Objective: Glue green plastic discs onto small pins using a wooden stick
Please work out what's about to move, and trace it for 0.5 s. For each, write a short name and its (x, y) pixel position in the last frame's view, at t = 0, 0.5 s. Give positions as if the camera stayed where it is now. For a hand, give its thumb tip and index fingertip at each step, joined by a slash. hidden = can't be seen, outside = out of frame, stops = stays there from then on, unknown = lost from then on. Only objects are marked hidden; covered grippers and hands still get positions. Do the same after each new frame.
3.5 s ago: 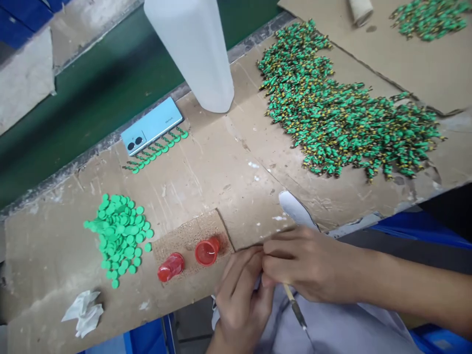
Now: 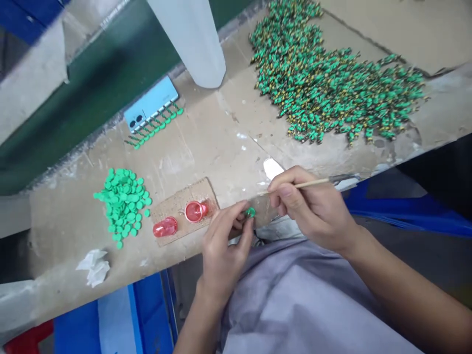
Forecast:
wooden stick with metal tip: (304, 185) (311, 206)
right hand: (277, 189)/(276, 205) (281, 205)/(274, 215)

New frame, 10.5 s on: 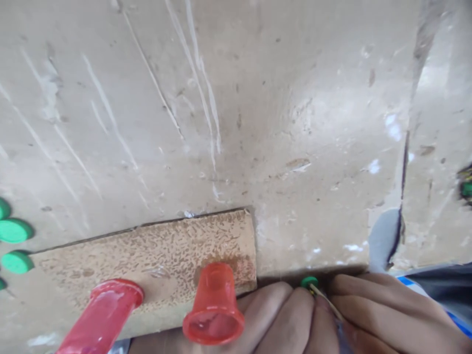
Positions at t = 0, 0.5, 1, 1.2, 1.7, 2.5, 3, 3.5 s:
wooden stick with metal tip: hidden (320, 293) hidden hidden hidden hidden hidden outside
small figure pin on green disc: hidden (309, 282) (329, 317) (330, 319) hidden hidden hidden (321, 311)

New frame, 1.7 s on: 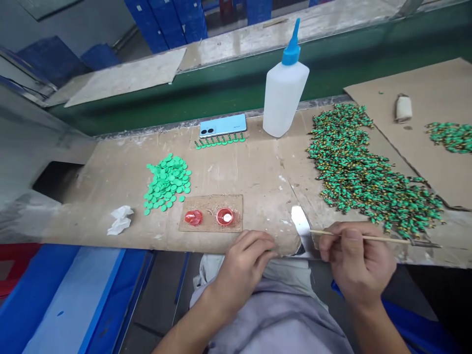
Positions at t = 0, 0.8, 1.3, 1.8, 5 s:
wooden stick with metal tip: (372, 238) (363, 241) (363, 241) (347, 249) (330, 238)
small figure pin on green disc: (268, 255) (263, 310) (263, 297) (265, 235) (264, 235)
left hand: (278, 253)/(280, 251) (278, 288)/(286, 295) (278, 266)/(279, 285) (276, 244)/(267, 234) (263, 238)/(267, 232)
right hand: (345, 228)/(333, 235) (343, 233)/(334, 240) (342, 232)/(334, 239) (307, 237)/(297, 235) (318, 230)/(303, 240)

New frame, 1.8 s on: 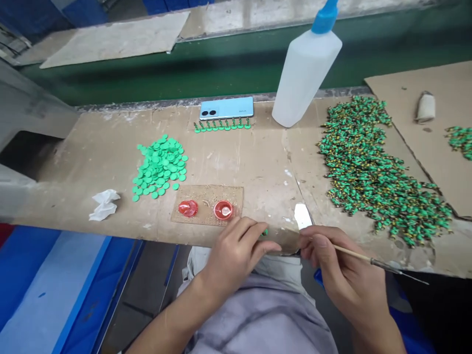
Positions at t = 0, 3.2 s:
wooden stick with metal tip: (358, 256) (339, 242)
left hand: (277, 243)/(268, 231) (263, 235)/(268, 229)
right hand: (313, 239)/(301, 235) (326, 232)/(307, 241)

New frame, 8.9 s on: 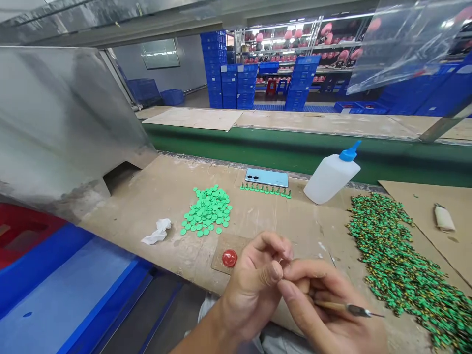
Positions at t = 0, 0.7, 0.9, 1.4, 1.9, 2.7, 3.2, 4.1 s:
wooden stick with metal tip: (333, 306) (332, 289) (334, 292) (335, 319) (325, 326) (316, 320) (323, 314) (366, 334)
left hand: (283, 267)/(280, 254) (292, 279)/(281, 263) (293, 279)/(281, 261) (271, 262)/(265, 255) (282, 263)/(269, 262) (288, 261)/(272, 265) (291, 267)/(277, 265) (288, 278)/(281, 270)
right hand: (282, 279)/(279, 281) (278, 279)/(285, 291) (281, 277)/(286, 293) (282, 280)/(279, 279) (287, 283)/(271, 275) (291, 275)/(282, 274) (291, 280)/(284, 274) (326, 292)/(316, 297)

